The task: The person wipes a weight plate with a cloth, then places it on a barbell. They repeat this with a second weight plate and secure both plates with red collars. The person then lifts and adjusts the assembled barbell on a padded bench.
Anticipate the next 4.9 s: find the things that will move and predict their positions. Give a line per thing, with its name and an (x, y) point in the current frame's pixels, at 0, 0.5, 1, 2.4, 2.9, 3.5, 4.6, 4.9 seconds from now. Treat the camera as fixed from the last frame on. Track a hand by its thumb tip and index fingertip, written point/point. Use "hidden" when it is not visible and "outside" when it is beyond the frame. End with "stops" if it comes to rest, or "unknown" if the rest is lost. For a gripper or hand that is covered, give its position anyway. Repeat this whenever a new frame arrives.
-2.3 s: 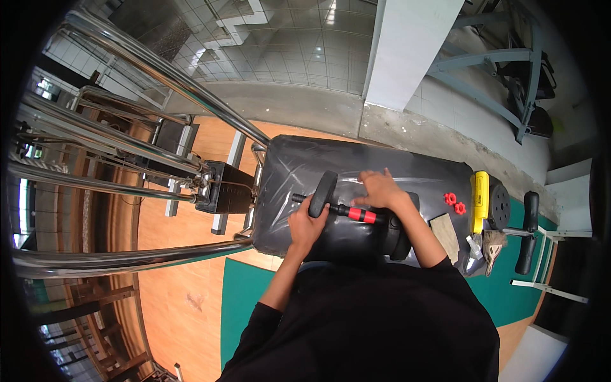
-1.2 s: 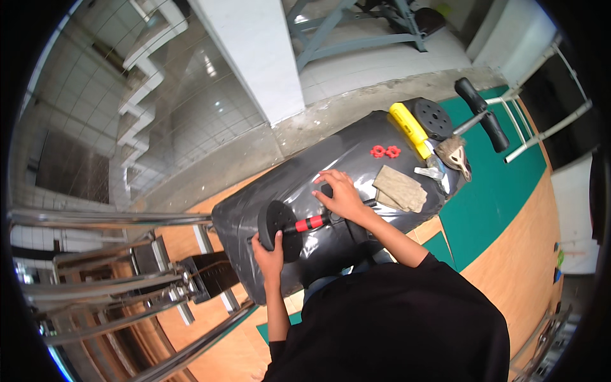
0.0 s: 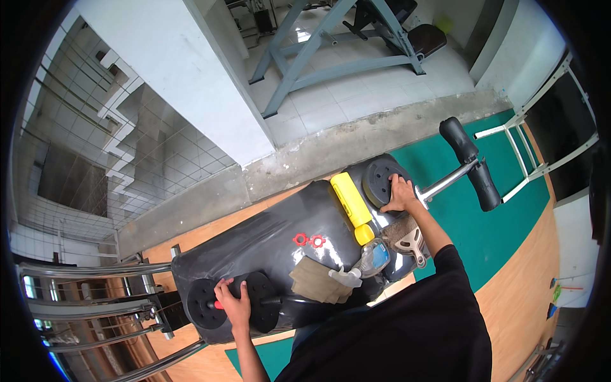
dumbbell with red and black handle: (234, 303) (228, 307) (210, 323) (264, 290) (264, 289) (241, 300) (248, 294) (243, 296)
black round weight plate: (386, 182) (397, 180) (273, 285) (186, 310) (189, 308) (191, 301) (195, 298) (188, 302)
left hand: (242, 285)/(230, 281) (237, 282)/(225, 278) (278, 299)/(292, 272) (193, 309)/(192, 305) (200, 308)/(200, 305) (207, 311)/(204, 302) (207, 308)/(211, 303) (201, 309)/(197, 303)
right hand: (383, 210)/(393, 180) (400, 163)/(405, 169) (283, 272)/(290, 245) (242, 304)/(241, 290) (241, 303)/(240, 289) (258, 305)/(272, 292) (279, 287)/(277, 284) (282, 294)/(305, 282)

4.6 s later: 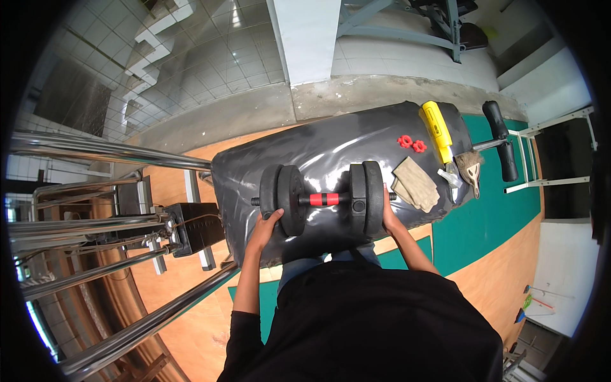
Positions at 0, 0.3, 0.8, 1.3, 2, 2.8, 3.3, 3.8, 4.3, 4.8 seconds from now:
dumbbell with red and black handle: (325, 200) (320, 200) (316, 202) (310, 201) (311, 190) (312, 191) (313, 190) (313, 192) (310, 188) (311, 182)
red star-shaped collar: (405, 141) (405, 141) (401, 141) (395, 198) (393, 197) (391, 198) (392, 195) (391, 198) (389, 186) (383, 170)
left hand: (281, 209)/(276, 209) (278, 209)/(262, 205) (296, 209)/(246, 203) (284, 206)/(241, 202) (285, 199)/(242, 195) (285, 200)/(242, 195) (285, 198)/(242, 193) stops
right hand: (384, 183)/(365, 187) (384, 192)/(392, 189) (396, 148)/(400, 134) (385, 193)/(382, 186) (384, 200)/(380, 186) (384, 189)/(379, 190) (381, 199)/(381, 185) (383, 198)/(384, 185) (379, 182)/(379, 177) (380, 163)/(375, 159)

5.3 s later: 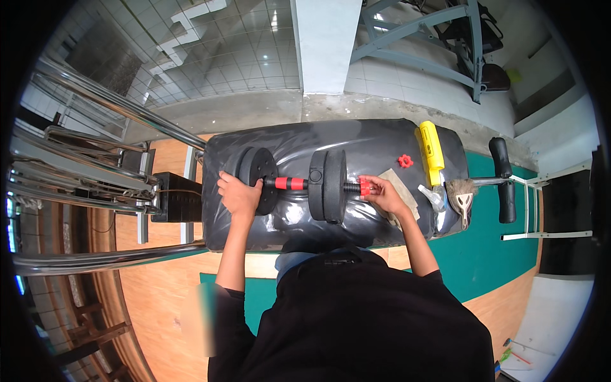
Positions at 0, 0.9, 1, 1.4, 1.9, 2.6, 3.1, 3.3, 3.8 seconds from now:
red star-shaped collar: (365, 188) (355, 199) (355, 199) (355, 200) (365, 191) stops
right hand: (363, 199)/(359, 178) (359, 198)/(365, 185) (357, 206)/(366, 190) (352, 209)/(360, 197) (361, 200)/(368, 186) (374, 173)/(360, 189) (374, 182)/(362, 200) (379, 188)/(371, 182) (364, 206)/(364, 188)

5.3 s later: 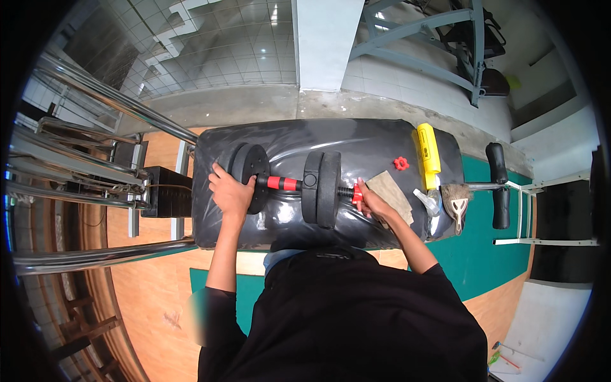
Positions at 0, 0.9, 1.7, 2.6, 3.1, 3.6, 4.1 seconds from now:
red star-shaped collar: (357, 194) (345, 192) (350, 196) (340, 194) stops
right hand: (357, 178)/(355, 209) (357, 204)/(355, 176) (345, 183)/(347, 192) (340, 181)/(340, 196) (341, 195)/(344, 197) (341, 208)/(344, 189) (340, 184)/(338, 200)

